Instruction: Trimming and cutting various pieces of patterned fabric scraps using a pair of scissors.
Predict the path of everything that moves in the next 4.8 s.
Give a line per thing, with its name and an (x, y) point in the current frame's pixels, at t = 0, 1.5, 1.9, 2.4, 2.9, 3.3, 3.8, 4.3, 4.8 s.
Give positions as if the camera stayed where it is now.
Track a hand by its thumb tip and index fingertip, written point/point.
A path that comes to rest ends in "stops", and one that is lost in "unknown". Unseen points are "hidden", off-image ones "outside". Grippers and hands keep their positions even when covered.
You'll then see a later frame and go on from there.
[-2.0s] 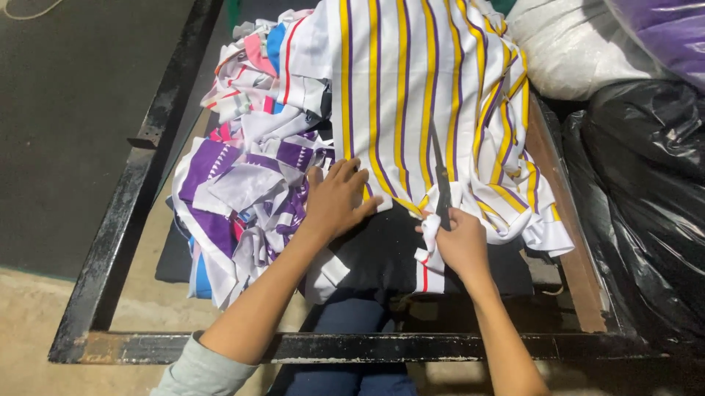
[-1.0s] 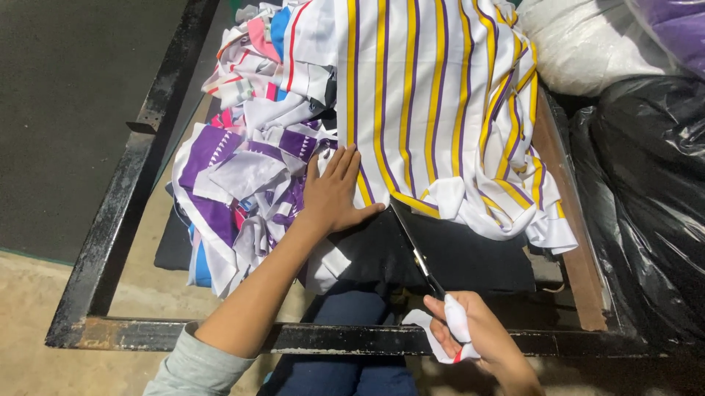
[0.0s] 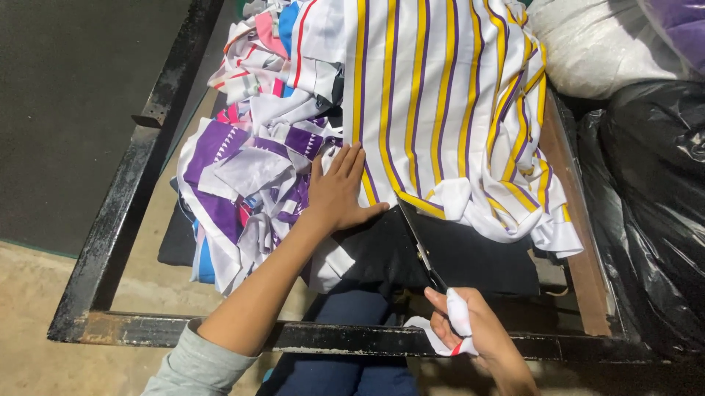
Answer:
black scissors with cloth-wrapped handle: (425, 261) (428, 267) (455, 246) (468, 176) (512, 184) (497, 175) (476, 172) (435, 258) (423, 265)
left hand: (390, 204)/(362, 149) (389, 205)/(363, 149) (388, 206)/(388, 156) (387, 209)/(414, 206) (391, 211)/(406, 198) (388, 195)/(389, 165) (390, 203)/(381, 163) (389, 204)/(378, 156) (389, 203)/(372, 152)
right hand: (424, 290)/(449, 321) (424, 305)/(449, 338) (442, 290)/(450, 307) (437, 199)/(440, 216) (472, 210)/(475, 210) (461, 196)/(456, 192) (452, 190)/(442, 189) (434, 287)/(452, 324) (421, 292)/(439, 333)

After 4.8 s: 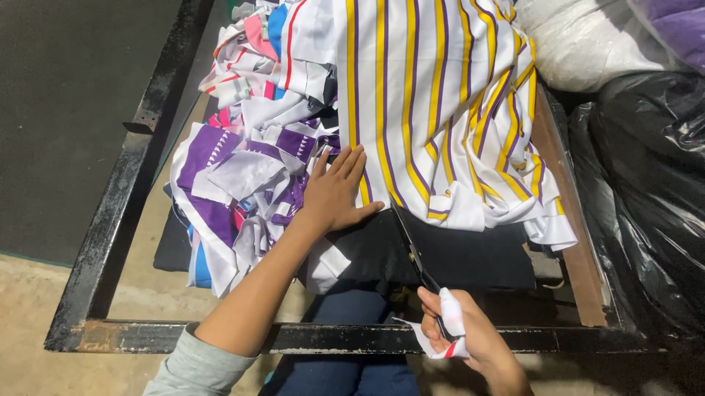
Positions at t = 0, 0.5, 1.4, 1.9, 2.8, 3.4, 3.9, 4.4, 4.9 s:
black scissors with cloth-wrapped handle: (419, 264) (415, 261) (410, 257) (408, 246) (445, 172) (472, 180) (450, 173) (460, 218) (422, 256)
left hand: (383, 204)/(365, 153) (383, 204)/(364, 153) (376, 197)/(372, 191) (375, 197)/(369, 186) (363, 190)/(367, 179) (358, 191)/(373, 164) (370, 180)/(366, 176) (379, 195)/(379, 158) (381, 192)/(366, 153)
right hand: (418, 290)/(436, 330) (410, 289)/(433, 325) (406, 281)/(420, 326) (405, 272)/(426, 299) (421, 196)/(420, 204) (437, 202)/(434, 219) (424, 195)/(428, 200) (444, 253)/(453, 281) (435, 280)/(447, 309)

